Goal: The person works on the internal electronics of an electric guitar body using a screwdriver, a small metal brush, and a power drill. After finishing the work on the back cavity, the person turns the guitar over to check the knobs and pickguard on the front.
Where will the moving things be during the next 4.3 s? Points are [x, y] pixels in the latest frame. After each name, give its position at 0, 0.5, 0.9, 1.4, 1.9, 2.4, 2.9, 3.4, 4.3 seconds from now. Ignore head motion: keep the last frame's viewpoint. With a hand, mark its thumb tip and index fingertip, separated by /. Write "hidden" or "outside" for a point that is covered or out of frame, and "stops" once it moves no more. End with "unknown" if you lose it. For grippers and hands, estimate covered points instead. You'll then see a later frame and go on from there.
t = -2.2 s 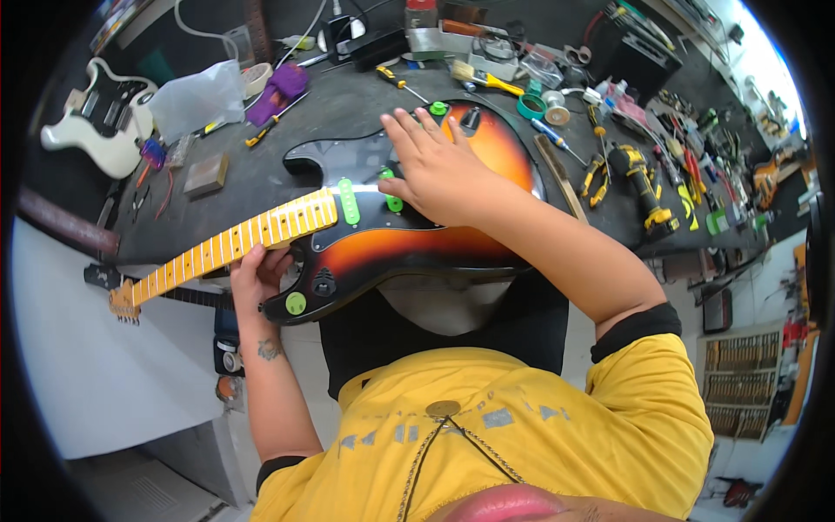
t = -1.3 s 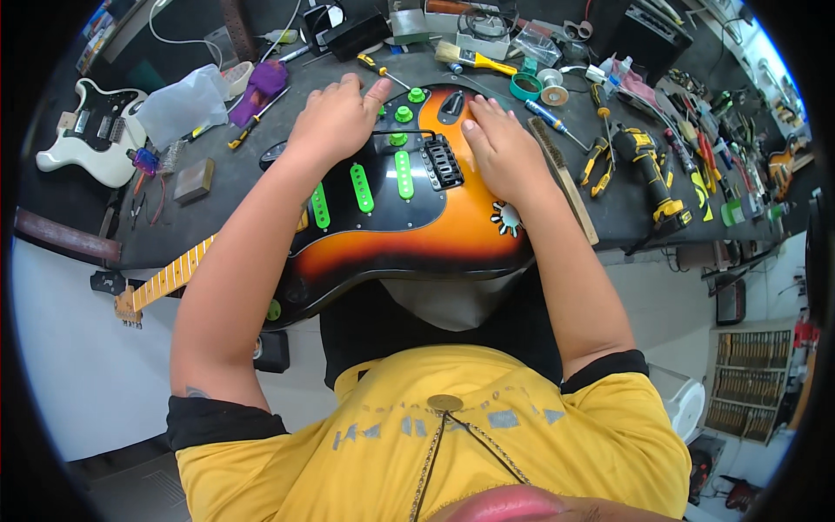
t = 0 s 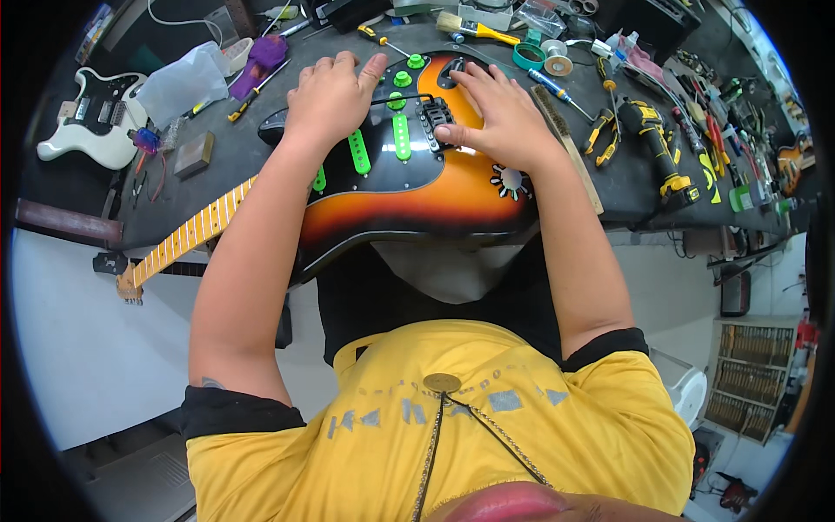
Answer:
long screwdriver with yellow and black handle: [611, 89] [611, 89] [611, 89] [611, 89] [611, 89] [611, 89] [611, 89] [611, 89] [612, 68]
left hand: [381, 63]/[350, 67] [368, 50]/[354, 59] [373, 84]/[361, 79] [371, 85]/[357, 79] [377, 83]/[364, 82] [373, 89]/[359, 81] [382, 85]/[365, 80] [363, 92]/[361, 79] [366, 87]/[362, 80]
right hand: [438, 133]/[461, 72] [439, 142]/[460, 78] [441, 150]/[461, 81] [445, 150]/[461, 82] [449, 154]/[459, 87] [450, 152]/[461, 88] [461, 130]/[471, 85] [631, 116]/[633, 111] [605, 53]/[610, 60]

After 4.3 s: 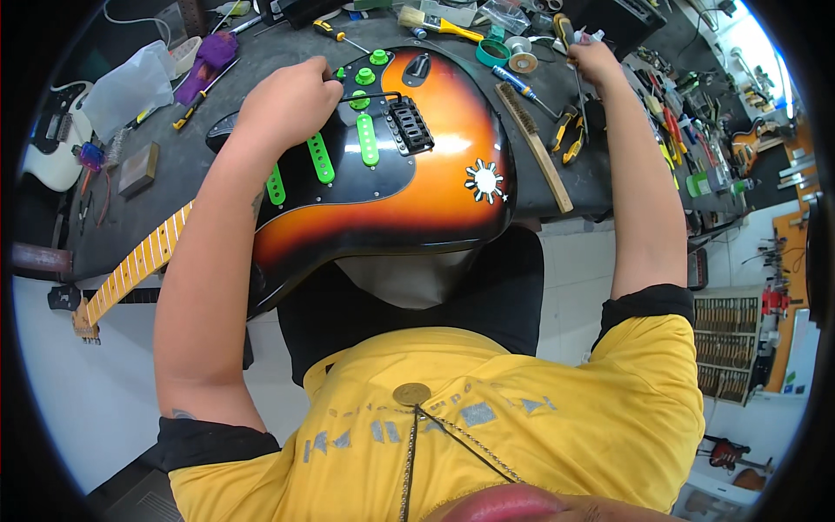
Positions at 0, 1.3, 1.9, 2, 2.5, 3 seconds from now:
long screwdriver with yellow and black handle: [575, 65] [427, 76] [424, 84] [420, 88] [411, 83] [401, 85]
right hand: [569, 51]/[573, 57] outside outside outside [399, 9]/outside outside

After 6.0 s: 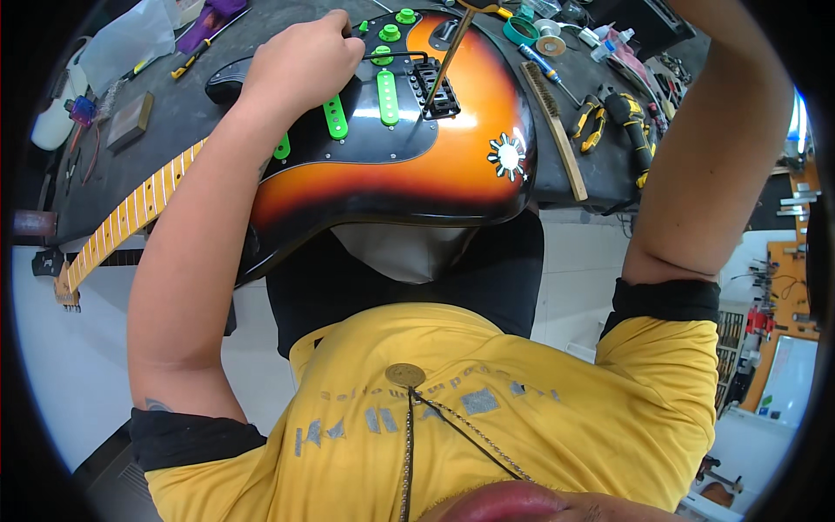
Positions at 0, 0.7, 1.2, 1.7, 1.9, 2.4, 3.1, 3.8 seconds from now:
long screwdriver with yellow and black handle: [463, 26] [471, 21] [475, 18] [476, 22] [486, 23] [494, 21] [548, 25] [515, 33]
left hand: [343, 41]/[341, 28] [340, 43]/[336, 29] [338, 43]/[335, 30] [343, 42]/[339, 29] [343, 42]/[339, 29] [344, 39]/[331, 38] [372, 32]/[354, 21] [355, 36]/[338, 32]

